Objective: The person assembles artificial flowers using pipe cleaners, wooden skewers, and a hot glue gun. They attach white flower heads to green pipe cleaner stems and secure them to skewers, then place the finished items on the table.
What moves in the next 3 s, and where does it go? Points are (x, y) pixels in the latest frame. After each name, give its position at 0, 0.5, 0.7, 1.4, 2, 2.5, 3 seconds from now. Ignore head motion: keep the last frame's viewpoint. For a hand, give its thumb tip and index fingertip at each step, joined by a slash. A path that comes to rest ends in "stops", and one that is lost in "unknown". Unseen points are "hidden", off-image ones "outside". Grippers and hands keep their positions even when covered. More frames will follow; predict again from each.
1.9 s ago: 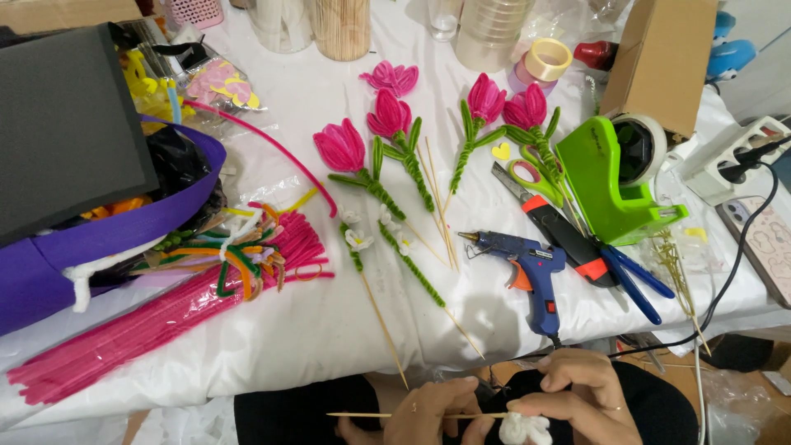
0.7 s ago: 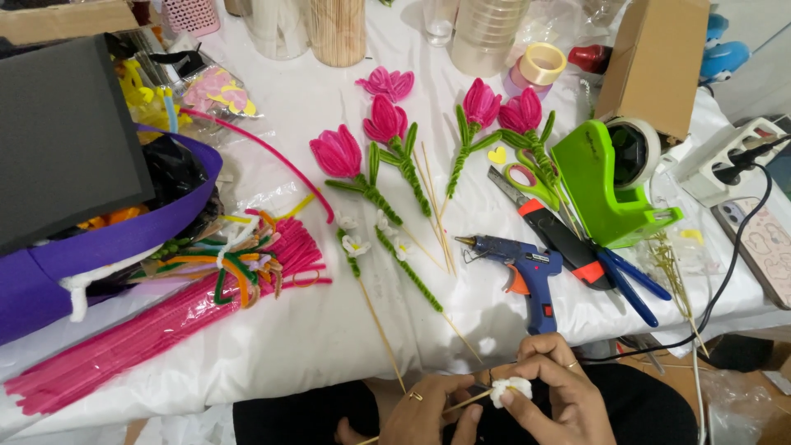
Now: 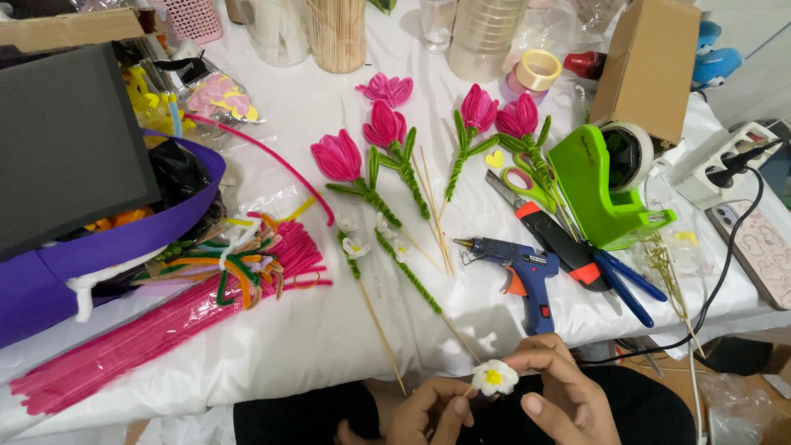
white pipe cleaner flower on a wooden skewer: (493, 378) (510, 378) (511, 378) (510, 373) (515, 374) (510, 371) (266, 352)
left hand: (464, 396)/(474, 393) (479, 395)/(484, 395) (477, 395)/(482, 396) (469, 393)/(477, 395) (487, 395)/(492, 405) (485, 398)/(487, 405) (290, 385)/(292, 381)
right hand: (526, 389)/(505, 362) (506, 383)/(499, 365) (506, 380)/(497, 366) (545, 382)/(525, 332) (521, 387)/(511, 370) (516, 382)/(499, 361) (417, 338)/(428, 339)

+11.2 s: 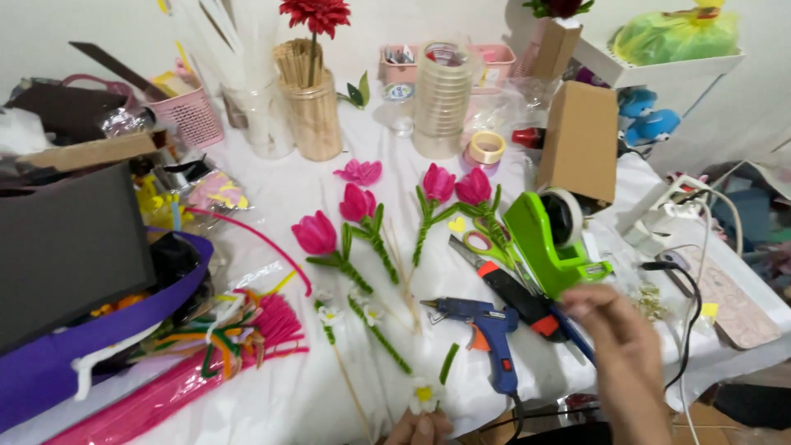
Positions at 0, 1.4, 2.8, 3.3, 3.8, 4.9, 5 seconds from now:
white pipe cleaner flower on a wooden skewer: (425, 396) (428, 395) (487, 434) outside (486, 440) stops
green pipe cleaner: (449, 363) outside (489, 429) (485, 431) (481, 432) (491, 424) (490, 428)
left hand: (423, 421)/(445, 429) (425, 429)/(442, 424) outside (463, 439)/outside outside outside/(454, 436) outside/(457, 437)
right hand: (581, 303)/(566, 298) outside (478, 438)/(477, 423) outside/(481, 432) outside/(483, 414) outside/(482, 437) outside/(475, 441)

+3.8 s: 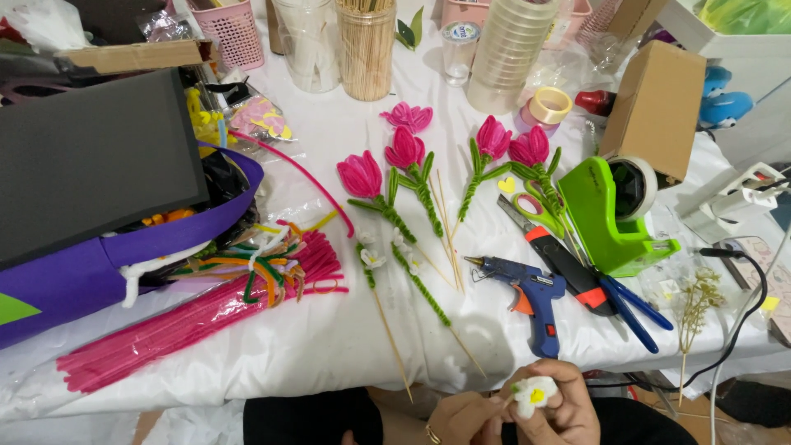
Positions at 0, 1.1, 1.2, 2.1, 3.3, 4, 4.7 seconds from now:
white pipe cleaner flower on a wooden skewer: (534, 396) (536, 391) (537, 394) (534, 443) outside outside (502, 413)
green pipe cleaner: (514, 389) (522, 383) (525, 386) (531, 407) (524, 417) (522, 403) (574, 373)
left hand: (486, 407)/(500, 406) (487, 402)/(514, 386) (492, 402)/(515, 389) outside outside (504, 427)/(489, 440) (490, 411)/(479, 422)
right hand: (515, 404)/(529, 371) (511, 403)/(521, 393) (514, 404)/(519, 396) (534, 407)/(518, 417) (517, 417)/(515, 429) (510, 410)/(508, 417) (502, 417)/(517, 412)

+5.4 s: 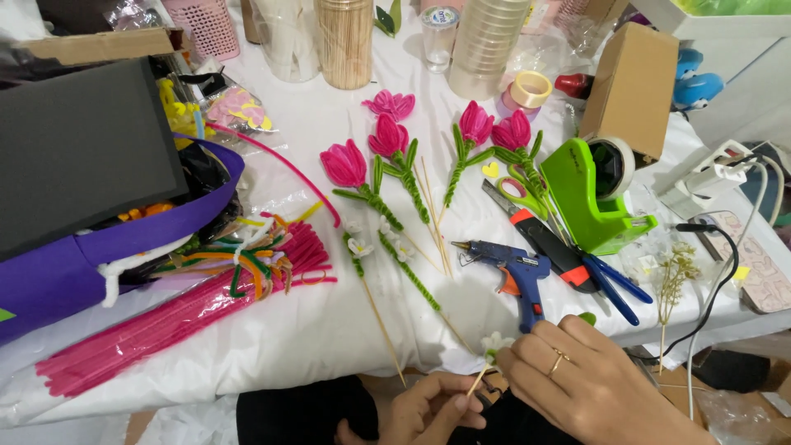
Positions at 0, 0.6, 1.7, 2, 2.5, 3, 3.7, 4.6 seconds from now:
white pipe cleaner flower on a wooden skewer: (494, 349) (498, 355) (572, 351) (579, 352) (568, 354) (560, 363) (547, 382) (524, 353)
green pipe cleaner: (581, 320) (585, 330) (715, 314) (714, 311) (697, 298) (693, 305) (587, 392) (540, 362)
left hand: (471, 393)/(476, 385) (490, 370)/(520, 405) (538, 358)/(548, 379) (565, 392)/(554, 381) (560, 380)/(537, 340) (556, 390)/(551, 362) (539, 387)/(552, 368) (524, 366)/(528, 345)
right hand: (502, 367)/(503, 355) (526, 390)/(519, 374) (592, 380)/(600, 369) (601, 372)/(609, 363) (597, 380)/(600, 368) (582, 386)/(587, 375) (557, 389)/(550, 380) (547, 356)/(544, 358)

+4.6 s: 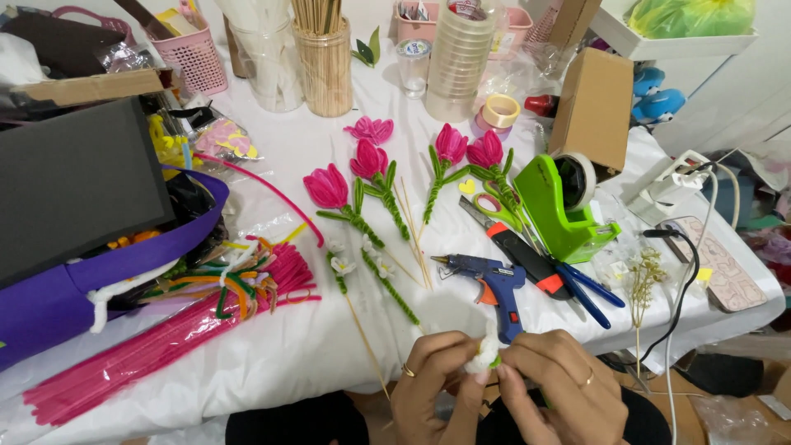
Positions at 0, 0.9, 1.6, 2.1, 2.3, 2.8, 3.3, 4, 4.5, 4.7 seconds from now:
white pipe cleaner flower on a wooden skewer: (483, 355) (474, 347) (466, 345) (486, 365) (467, 345) (466, 340) (484, 357) (456, 423) (446, 422) (440, 411)
green pipe cleaner: (497, 362) (486, 355) (499, 381) (507, 396) (493, 378) (499, 361) (515, 373) (561, 343) (578, 347) (585, 395)
left hand: (483, 368)/(488, 348) (469, 356)/(473, 342) (458, 361)/(466, 339) (467, 373)/(482, 362) (463, 364)/(462, 321) (467, 371)/(468, 364) (480, 377)/(476, 385) (451, 421)/(477, 408) (447, 410)/(444, 401) (440, 407)/(441, 391)
right hand: (502, 356)/(501, 359) (489, 356)/(488, 355) (479, 354)/(482, 348) (491, 381)/(478, 376) (483, 360)/(479, 368) (487, 357)/(481, 341) (486, 369)/(492, 351) (470, 403)/(465, 400) (455, 400)/(463, 398) (450, 388)/(454, 395)

